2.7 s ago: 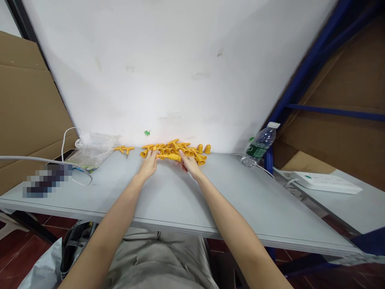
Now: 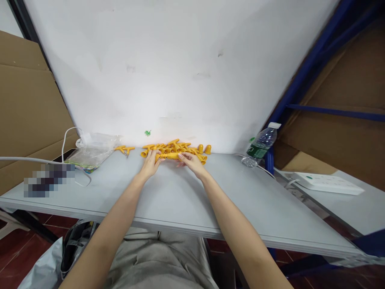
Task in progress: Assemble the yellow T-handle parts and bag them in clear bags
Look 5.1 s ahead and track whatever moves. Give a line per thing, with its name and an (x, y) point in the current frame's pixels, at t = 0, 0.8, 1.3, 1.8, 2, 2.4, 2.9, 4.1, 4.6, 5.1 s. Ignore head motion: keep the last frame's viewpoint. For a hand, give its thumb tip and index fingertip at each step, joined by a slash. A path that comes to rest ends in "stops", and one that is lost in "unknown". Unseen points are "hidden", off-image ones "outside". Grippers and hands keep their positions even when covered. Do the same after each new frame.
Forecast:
right hand: (177, 154)/(175, 155) (177, 157)/(175, 151) (176, 157)/(174, 158) (176, 157)/(175, 156) (175, 160)/(175, 153) (176, 157)/(177, 156) (177, 150)/(177, 159) (170, 148)/(172, 141) (199, 143)/(198, 146) (196, 146)/(197, 148)

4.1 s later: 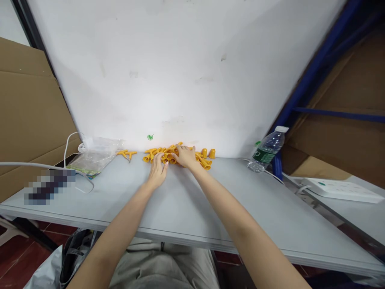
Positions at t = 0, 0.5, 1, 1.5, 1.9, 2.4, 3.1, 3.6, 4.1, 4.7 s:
yellow T-handle screw: (131, 154) (131, 154) (131, 154) (131, 154) (131, 154) (133, 159) (141, 148) (151, 162) (152, 163) (158, 163)
yellow plastic sleeve: (204, 153) (204, 153) (204, 151) (206, 144) (201, 157) (196, 157) (188, 152) (179, 158) (178, 162) (175, 163)
left hand: (167, 162)/(165, 153) (168, 164)/(166, 155) (169, 165)/(169, 157) (143, 158)/(143, 152) (130, 156)/(131, 156) (136, 162)/(137, 160) (139, 153)/(140, 150) (152, 165)/(152, 161) (150, 165)/(151, 161) (157, 165)/(157, 159)
right hand: (173, 152)/(175, 145) (203, 147)/(201, 150) (199, 150)/(200, 152) (204, 144)/(207, 138) (195, 158)/(201, 153) (190, 160)/(194, 155) (185, 154)/(190, 148) (178, 160)/(181, 154) (178, 164)/(179, 158) (175, 165)/(175, 157)

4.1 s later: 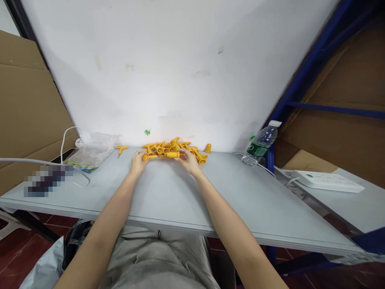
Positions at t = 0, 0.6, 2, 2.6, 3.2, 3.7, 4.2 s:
yellow T-handle screw: (149, 157) (154, 157) (157, 158) (157, 157) (157, 157) (156, 157) (159, 150)
left hand: (147, 159)/(149, 155) (154, 160)/(154, 154) (155, 159)/(158, 153) (160, 159)/(158, 153) (160, 159)/(158, 154) (159, 159)/(158, 154) (160, 158)/(155, 144)
right hand: (174, 158)/(175, 152) (171, 159)/(171, 152) (175, 149)/(175, 163) (174, 155)/(174, 148) (174, 155)/(173, 149) (174, 154)/(173, 151) (180, 146)/(184, 146)

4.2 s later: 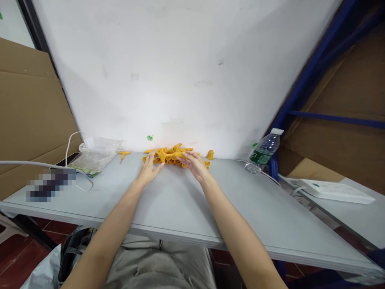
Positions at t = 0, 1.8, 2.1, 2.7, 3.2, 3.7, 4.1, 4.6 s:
yellow T-handle screw: (124, 154) (124, 154) (124, 154) (124, 154) (124, 154) (128, 161) (125, 162) (146, 148)
yellow plastic sleeve: (210, 155) (211, 151) (213, 143) (200, 153) (196, 153) (195, 153) (195, 153) (187, 154)
left hand: (162, 164)/(157, 150) (163, 170)/(165, 168) (162, 171)/(165, 169) (146, 161)/(146, 157) (126, 162)/(125, 161) (129, 162)/(135, 161) (120, 165)/(123, 161) (143, 153)/(144, 148)
right hand: (182, 152)/(186, 152) (205, 148)/(206, 146) (208, 143)/(208, 139) (197, 155)/(202, 151) (194, 157)/(197, 152) (193, 157)/(197, 152) (192, 157)/(196, 152) (186, 157)/(190, 151)

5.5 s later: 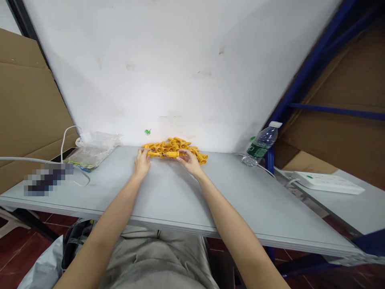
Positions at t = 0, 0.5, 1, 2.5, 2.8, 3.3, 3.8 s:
yellow T-handle screw: (153, 154) (155, 154) (159, 156) stops
left hand: (147, 157)/(151, 150) (152, 156)/(156, 150) (156, 158)/(159, 153) (159, 158)/(163, 153) stops
right hand: (176, 157)/(178, 151) (175, 158)/(176, 151) (177, 158)/(178, 151) (178, 152)/(179, 157) (177, 150)/(182, 161) (177, 149)/(180, 161) (175, 155)/(175, 154)

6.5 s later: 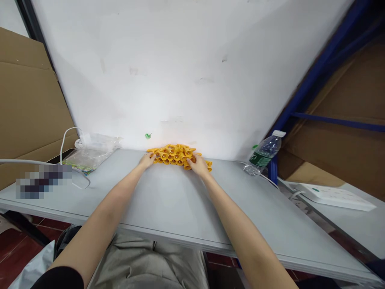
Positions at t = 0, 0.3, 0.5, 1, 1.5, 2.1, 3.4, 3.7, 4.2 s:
pile of yellow corkscrews: (176, 156) (188, 158) (194, 158) (198, 160) stops
clear plastic bag: hidden hidden hidden (93, 156) (93, 156) (91, 156) (120, 163) (120, 163) (123, 161)
right hand: (188, 159)/(188, 155) (202, 161)/(202, 157) (208, 162)/(210, 157) (188, 159)/(187, 150) (170, 165)/(168, 159) (170, 164)/(168, 158) (171, 170)/(166, 164) stops

